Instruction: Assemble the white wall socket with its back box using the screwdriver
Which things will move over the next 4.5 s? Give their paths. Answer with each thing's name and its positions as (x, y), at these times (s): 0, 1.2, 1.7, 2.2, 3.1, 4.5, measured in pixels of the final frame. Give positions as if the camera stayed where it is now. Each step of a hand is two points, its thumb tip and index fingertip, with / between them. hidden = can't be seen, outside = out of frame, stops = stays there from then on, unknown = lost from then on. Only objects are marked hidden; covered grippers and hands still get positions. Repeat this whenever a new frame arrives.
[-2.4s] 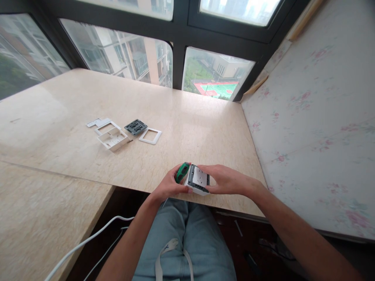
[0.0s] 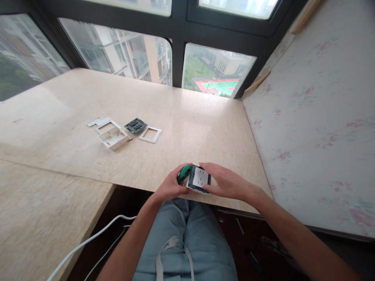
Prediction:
green-handled screwdriver: (183, 174) (182, 175) (168, 178) (156, 170) (158, 162) (222, 166)
white wall socket with back box: (199, 179) (198, 180) (195, 180) (182, 178) (182, 178) (201, 172)
left hand: (192, 192)/(192, 165) (194, 187)/(187, 160) (174, 170)/(177, 161) (167, 165)/(167, 156) (162, 160)/(169, 155) (198, 188)/(194, 161)
right hand: (204, 186)/(198, 166) (203, 190)/(199, 166) (202, 188)/(200, 168) (169, 172)/(170, 161) (163, 150)/(168, 158) (217, 155)/(218, 157)

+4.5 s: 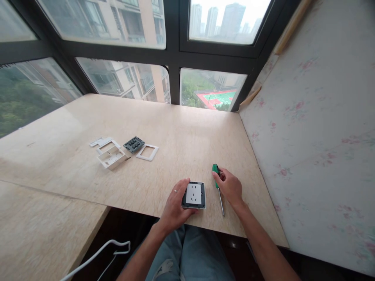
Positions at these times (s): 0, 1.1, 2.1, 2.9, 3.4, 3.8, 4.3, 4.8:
green-handled screwdriver: (219, 186) (217, 186) (218, 185) (217, 187) (214, 178) stops
white wall socket with back box: (194, 194) (194, 187) (192, 191) (189, 193) (188, 195) (180, 192) (179, 195) (185, 194)
white square cover frame: (148, 152) (148, 152) (148, 152) (148, 152) (148, 152) (147, 154) (153, 156) (174, 158)
left hand: (195, 210)/(189, 180) (197, 203)/(189, 173) (192, 204)/(189, 175) (197, 204)/(198, 184) (198, 206)/(198, 185) (194, 202)/(191, 193) (198, 205)/(192, 181) (197, 206)/(191, 177)
right hand: (214, 172)/(216, 173) (215, 177)/(217, 173) (215, 177)/(218, 173) (216, 177)/(222, 170) (167, 159)/(167, 153) (150, 163)/(150, 159) (157, 164)/(157, 163) (178, 168)/(180, 167)

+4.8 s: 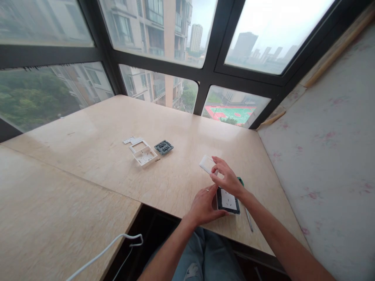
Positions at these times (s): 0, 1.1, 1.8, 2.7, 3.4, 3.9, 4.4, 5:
green-handled screwdriver: (242, 187) (242, 187) (242, 187) (249, 201) (244, 186) stops
white square cover frame: (208, 165) (231, 202) (230, 202) hidden (228, 201) stops
right hand: (212, 175)/(212, 174) (238, 217)/(236, 209) (234, 216)/(238, 189) (248, 202)/(250, 193) (246, 190)/(242, 182) (239, 204)/(238, 193) (232, 207)/(234, 191) (231, 209)/(234, 192)

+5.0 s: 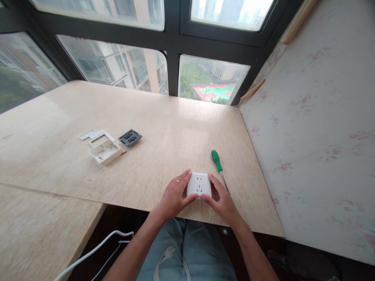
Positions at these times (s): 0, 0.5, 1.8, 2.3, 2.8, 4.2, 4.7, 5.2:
white wall socket with back box: (199, 186) (199, 186) (203, 190) (256, 191) (265, 189) stops
white square cover frame: (199, 186) (199, 186) (203, 190) (256, 191) (266, 189) stops
left hand: (197, 195)/(192, 173) (190, 193)/(192, 172) (199, 206)/(188, 173) (248, 204)/(246, 171) (258, 202)/(255, 171) (115, 163)/(96, 153) (113, 161)/(83, 151) (114, 165)/(79, 160)
right hand: (202, 194)/(208, 176) (203, 195)/(208, 176) (201, 209)/(215, 182) (252, 202)/(274, 192) (261, 211)/(279, 203) unknown

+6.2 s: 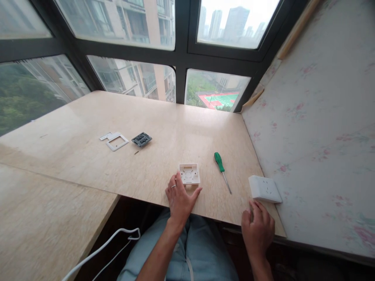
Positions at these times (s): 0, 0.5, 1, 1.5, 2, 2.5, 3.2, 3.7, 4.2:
white open back box: (189, 174) (191, 178) (192, 185) (193, 180) (192, 185) (196, 187) (193, 187) (194, 188) hidden
left hand: (198, 187)/(178, 172) (192, 190)/(183, 165) (193, 199)/(186, 169) (198, 196)/(179, 167) (176, 177)/(175, 160) (192, 200)/(187, 170) (182, 196)/(185, 173) (187, 199)/(189, 178) (189, 197)/(189, 191)
right hand: (249, 209)/(250, 201) (248, 210)/(249, 202) (246, 209)/(248, 202) (246, 209)/(247, 202) (246, 209)/(248, 202) (246, 209)/(247, 202) (245, 209)/(247, 203) (184, 162)/(184, 160) (137, 149)/(143, 138)

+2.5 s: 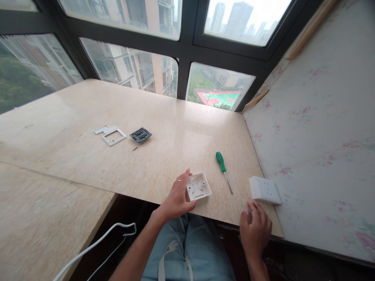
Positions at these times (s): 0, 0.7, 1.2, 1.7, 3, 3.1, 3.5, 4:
dark grey switch module: (141, 135) (141, 135) (141, 135) (139, 136) (198, 171) (200, 175) (199, 182) (197, 182)
left hand: (193, 200)/(189, 169) (184, 196)/(188, 172) (189, 199)/(191, 177) (190, 197)/(191, 190) (190, 195)/(186, 172) stops
right hand: (247, 210)/(248, 203) (246, 210)/(247, 204) (188, 161)/(187, 159) (136, 144)/(143, 133) (199, 184)/(204, 158) (202, 188)/(205, 162) (202, 195)/(203, 168) (200, 196)/(200, 169)

